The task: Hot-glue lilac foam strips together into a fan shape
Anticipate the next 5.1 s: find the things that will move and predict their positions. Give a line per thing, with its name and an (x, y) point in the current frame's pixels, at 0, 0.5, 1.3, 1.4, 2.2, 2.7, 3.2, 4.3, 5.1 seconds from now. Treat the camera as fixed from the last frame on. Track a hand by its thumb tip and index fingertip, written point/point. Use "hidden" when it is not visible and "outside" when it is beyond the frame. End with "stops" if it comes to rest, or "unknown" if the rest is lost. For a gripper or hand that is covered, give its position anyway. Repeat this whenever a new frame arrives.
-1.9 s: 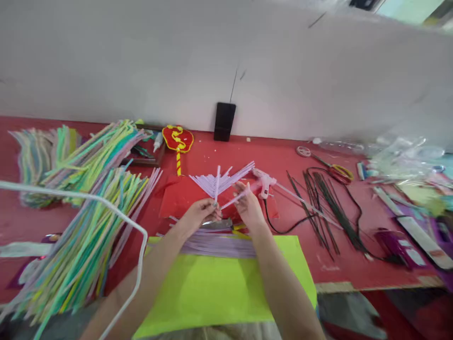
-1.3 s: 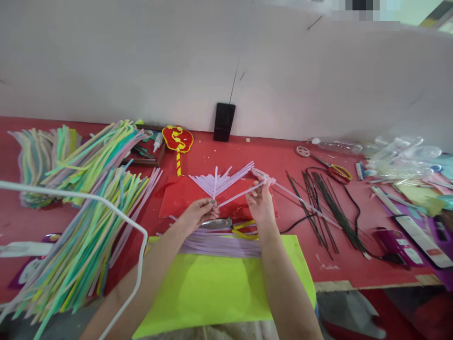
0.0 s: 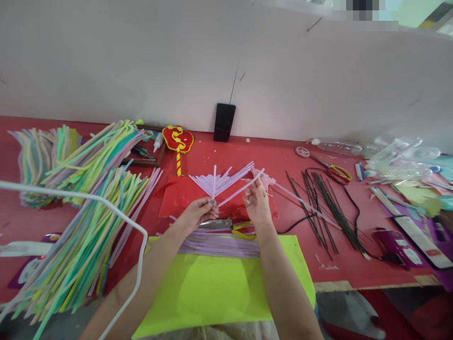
right hand: (260, 185)/(255, 177) (253, 187)/(251, 184) (262, 186)/(264, 189) (262, 186)/(264, 191) (273, 185)/(265, 186) (269, 183)/(268, 186) (272, 182)/(267, 186) (264, 184)/(264, 181) (266, 183)/(262, 178)

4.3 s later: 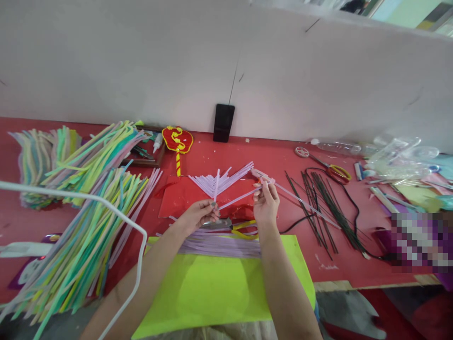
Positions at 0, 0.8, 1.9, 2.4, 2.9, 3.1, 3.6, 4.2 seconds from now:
left hand: (218, 206)/(215, 209) (218, 205)/(215, 210) (218, 204)/(216, 209) (215, 200)/(214, 205) (212, 196)/(214, 200) (218, 201)/(216, 207) (217, 204)/(214, 214) (216, 207)/(213, 211)
right hand: (264, 184)/(263, 180) (266, 183)/(262, 178) (268, 183)/(262, 178) (254, 184)/(248, 178) (231, 191)/(229, 195) (226, 193)/(224, 197) stops

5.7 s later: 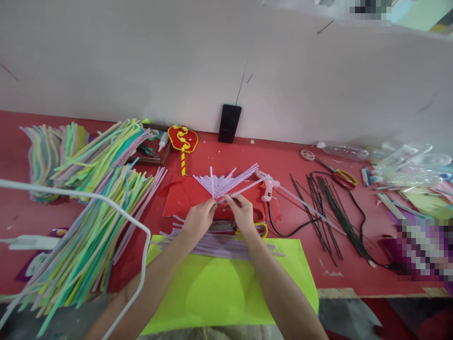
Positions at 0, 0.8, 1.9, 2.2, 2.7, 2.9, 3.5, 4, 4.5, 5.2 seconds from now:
left hand: (214, 207)/(216, 208) (219, 206)/(220, 204) (215, 203)/(218, 202) (215, 205)/(218, 205) (214, 202)/(216, 201) (214, 202)/(216, 202) (211, 201)/(214, 195) stops
right hand: (226, 197)/(225, 200) (239, 191)/(235, 193) (224, 201)/(219, 198) (224, 203)/(216, 203) (225, 201)/(216, 197) stops

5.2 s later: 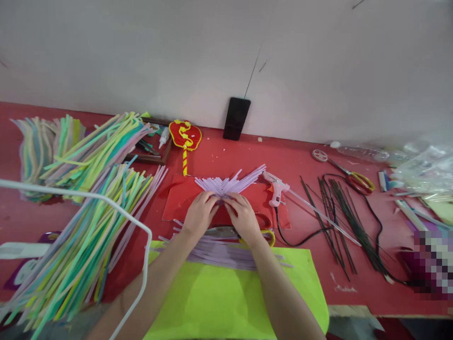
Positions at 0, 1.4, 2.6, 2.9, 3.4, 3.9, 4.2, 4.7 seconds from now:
left hand: (216, 205)/(220, 199) (216, 206)/(223, 198) (212, 203)/(206, 187) (211, 202)/(205, 188) stops

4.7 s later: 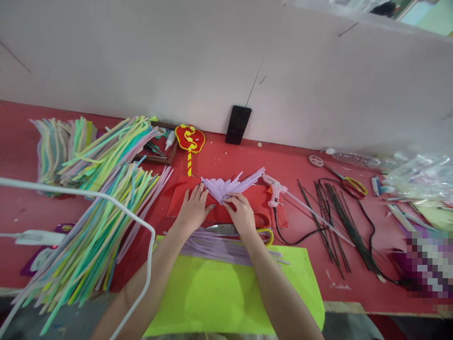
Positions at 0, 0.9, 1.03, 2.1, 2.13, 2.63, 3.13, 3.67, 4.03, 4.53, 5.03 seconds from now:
pink hot glue gun: (276, 188) (276, 188) (276, 188) (278, 187) (278, 187) (288, 187) (287, 183) (285, 179) (281, 180) (259, 191) (251, 193)
left hand: (211, 204)/(208, 191) (208, 198)/(205, 183) (208, 197)/(207, 184) (221, 195)/(227, 193) (221, 196)/(227, 193) (221, 197)/(227, 194) (218, 193)/(223, 192) (219, 201)/(224, 199) stops
right hand: (226, 203)/(223, 201) (230, 201)/(225, 198) (239, 199)/(234, 195) (275, 194)/(277, 196) (275, 194)/(277, 197) (285, 194)/(286, 199) unknown

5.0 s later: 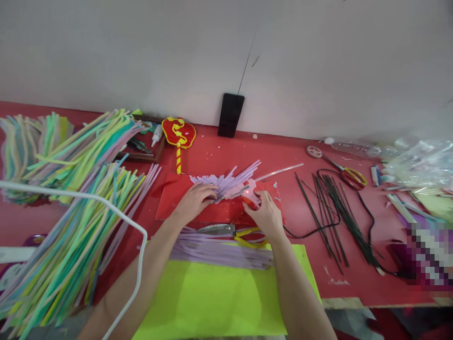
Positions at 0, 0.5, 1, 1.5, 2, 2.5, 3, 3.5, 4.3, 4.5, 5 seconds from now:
pink hot glue gun: (246, 190) (246, 190) (246, 190) (249, 189) (255, 188) (259, 187) (263, 186) (267, 185) (266, 185) (266, 185) (270, 184)
right hand: (246, 202)/(253, 194) (248, 203)/(252, 195) (249, 203)/(252, 195) (253, 201)/(256, 195) (257, 200)/(261, 193) (259, 201)/(264, 192) (262, 198)/(268, 191) (264, 198)/(272, 191) stops

